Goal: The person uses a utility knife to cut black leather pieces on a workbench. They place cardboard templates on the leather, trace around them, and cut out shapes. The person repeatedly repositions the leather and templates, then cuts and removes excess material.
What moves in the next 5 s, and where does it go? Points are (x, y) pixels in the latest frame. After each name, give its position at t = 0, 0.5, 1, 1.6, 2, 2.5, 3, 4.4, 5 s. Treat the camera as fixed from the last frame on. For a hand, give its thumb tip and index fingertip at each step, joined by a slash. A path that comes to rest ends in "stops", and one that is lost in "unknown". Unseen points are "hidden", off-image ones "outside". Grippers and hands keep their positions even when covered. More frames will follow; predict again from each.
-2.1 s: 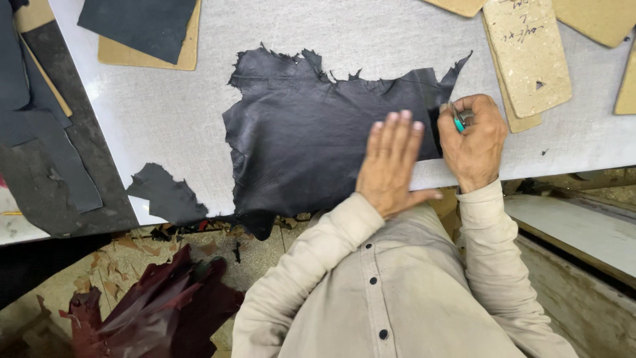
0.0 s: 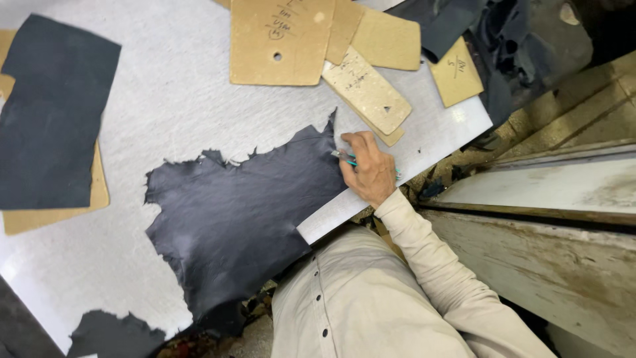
teal utility knife: (348, 158) (406, 141) (416, 112) (390, 140) (374, 158) (372, 174) (365, 180) stops
long taped cardboard template: (358, 85) (358, 85) (353, 91) (391, 117) (283, 192) (260, 182) (259, 188) (251, 188) (253, 187)
right hand: (343, 152)/(345, 135) (390, 131)/(404, 110) (394, 117)/(398, 108) (472, 160)/(463, 152) (350, 166)/(349, 161) (358, 161)/(353, 149) (358, 175)/(342, 158) (359, 180)/(339, 164) (361, 182)/(342, 166)

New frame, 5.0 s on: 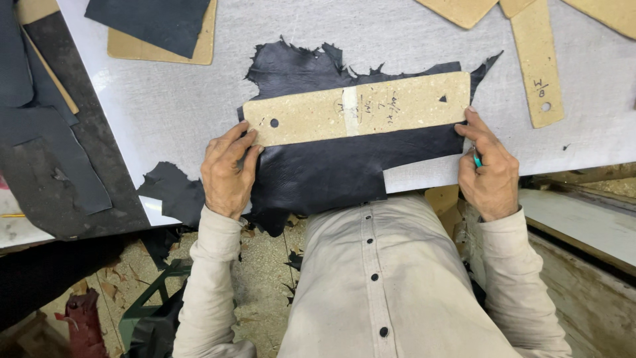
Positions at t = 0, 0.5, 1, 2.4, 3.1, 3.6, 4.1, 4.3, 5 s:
teal utility knife: (476, 158) (446, 137) (337, 142) hidden (324, 88) (558, 82) (487, 139) (365, 167) (265, 156)
long taped cardboard template: (356, 109) (360, 109) (363, 109) (347, 115) (369, 112) (352, 118) (358, 111) (358, 111) (364, 116)
left hand: (258, 148)/(252, 131) (230, 141)/(225, 130) (281, 111)/(322, 86) (385, 138)/(421, 99) (374, 200)/(344, 135) (366, 208)/(334, 135) (320, 157)/(312, 113) (277, 96)/(300, 79) (320, 116)/(360, 100)
right hand: (474, 154)/(463, 127) (442, 144)/(445, 127) (284, 156)/(261, 138) (472, 152)/(477, 135) (260, 103)/(236, 86) (472, 81)/(458, 71) (477, 138)/(482, 128) (361, 171)/(363, 150) (267, 177)/(268, 158)

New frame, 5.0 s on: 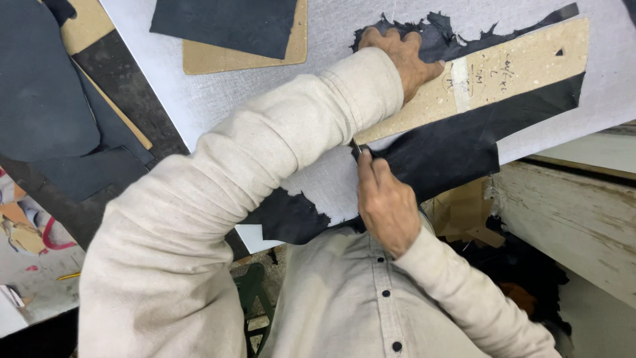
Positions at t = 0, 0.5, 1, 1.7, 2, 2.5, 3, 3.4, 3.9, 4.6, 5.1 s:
large black leather hide: (442, 149) (442, 149) (442, 149) (476, 149) (414, 193) (414, 193) (432, 162) (447, 123) (472, 98) (463, 99) (458, 98)
teal utility knife: (360, 149) (486, 175) (581, 56) (564, 162) (550, 63) (445, 137) (572, 90) (601, 56) (612, 59) (506, 153) (530, 142)
long taped cardboard template: (465, 85) (471, 82) outside stops
rectangular black leather strip: hidden hidden (447, 81) (531, 81) (428, 163) (93, 172) (118, 173) stops
left hand: (400, 95)/(442, 69) (402, 131)/(420, 65) (391, 126)/(349, 68) (481, 190)/(459, 113) (395, 230)/(396, 210) (98, 166)/(32, 159) (378, 173)/(346, 149) (374, 131)/(357, 126) (390, 123)/(366, 114) (403, 179)/(400, 172) (415, 185)/(398, 175)
right hand: (365, 172)/(364, 151) (472, 168)/(491, 149) (549, 58)/(586, 45) (567, 159)/(569, 141) (496, 72)/(498, 61) (426, 133)/(432, 115) (545, 93)/(584, 77) (575, 47)/(592, 48) (599, 37)/outside (495, 147)/(502, 115) (512, 143)/(511, 110)

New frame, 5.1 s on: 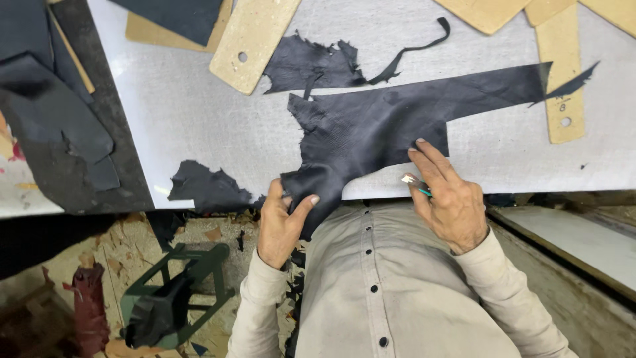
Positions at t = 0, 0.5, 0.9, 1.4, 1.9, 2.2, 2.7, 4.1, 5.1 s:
large black leather hide: (373, 129) (399, 59) (455, 59) (370, 118) (357, 135) (380, 130) (361, 98) (337, 140) (353, 134)
teal utility knife: (419, 187) (495, 84) (515, 104) (479, 134) (430, 163) (491, 148) (448, 162) (496, 116) (449, 155)
left hand: (312, 196)/(304, 184) (294, 180)/(266, 142) (304, 157)/(280, 141) (154, 169)/(145, 176) (259, 157)/(233, 142) (324, 132)/(304, 115) (249, 139)/(229, 112) (242, 179)/(213, 156) (348, 157)/(319, 95)
right hand: (407, 183)/(408, 151) (462, 76)/(462, 72) (502, 90)/(508, 84) (455, 120)/(472, 97) (414, 149)/(430, 126) (468, 141)/(512, 115) (430, 151)/(451, 139) (477, 106)/(483, 108) (447, 142)/(456, 115)

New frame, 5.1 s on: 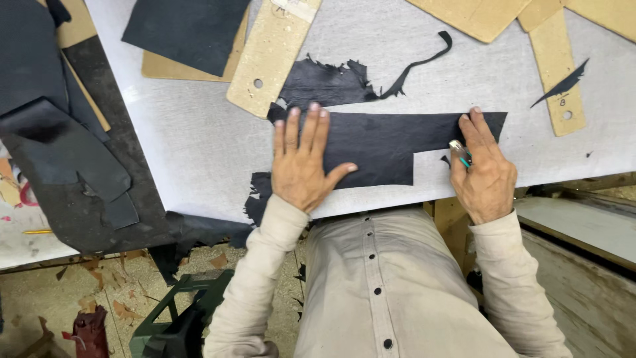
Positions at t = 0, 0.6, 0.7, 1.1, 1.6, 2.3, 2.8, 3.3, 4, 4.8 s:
large black leather hide: (363, 149) (363, 149) (363, 149) (363, 149) (363, 149) (351, 143) (351, 136) (362, 134) (333, 123) (342, 146)
teal utility knife: (462, 157) (400, 99) (420, 90) (534, 114) (562, 176) (517, 154) (420, 174) (328, 203) (366, 159) (520, 159)
long taped cardboard template: (291, 12) outside outside (243, 7) stops
ragged black leather offcut with thin tail: (328, 83) (331, 83) (345, 82) (464, 85) (472, 149) (579, 147) stops
left hand: (363, 169)/(330, 112) (279, 92)/(247, 54) (260, 72)/(228, 36) (370, 170)/(341, 116) (397, 177)/(359, 119) (367, 166)/(330, 119) (308, 169)/(271, 138) (289, 157)/(272, 157) (330, 161)/(310, 135) (470, 186)/(431, 116)
right hand: (458, 145)/(465, 119) (390, 89)/(398, 77) (415, 74)/(422, 73) (512, 89)/(519, 86) (543, 152)/(547, 155) (498, 146)/(524, 117) (395, 166)/(422, 127) (306, 212)/(319, 160) (348, 170)/(362, 117) (490, 147)/(528, 115)

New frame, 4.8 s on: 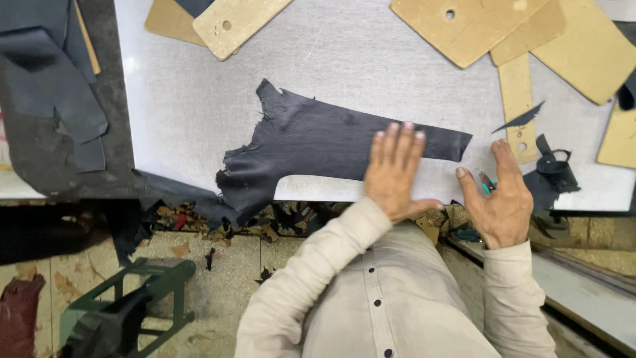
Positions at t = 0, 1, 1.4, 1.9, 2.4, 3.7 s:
teal utility knife: (485, 184) (412, 235) (411, 195) (421, 180) (413, 184) (398, 193)
left hand: (438, 205)/(413, 132) (320, 252)/(305, 236) (305, 248)/(292, 261) (307, 253)/(291, 259) (301, 250)/(289, 243) (446, 311)/(440, 304)
right hand: (460, 169)/(497, 144) (392, 232)/(383, 228) (395, 192)/(397, 188) (400, 176)/(407, 177) (396, 177)/(403, 180) (384, 188)/(388, 187)

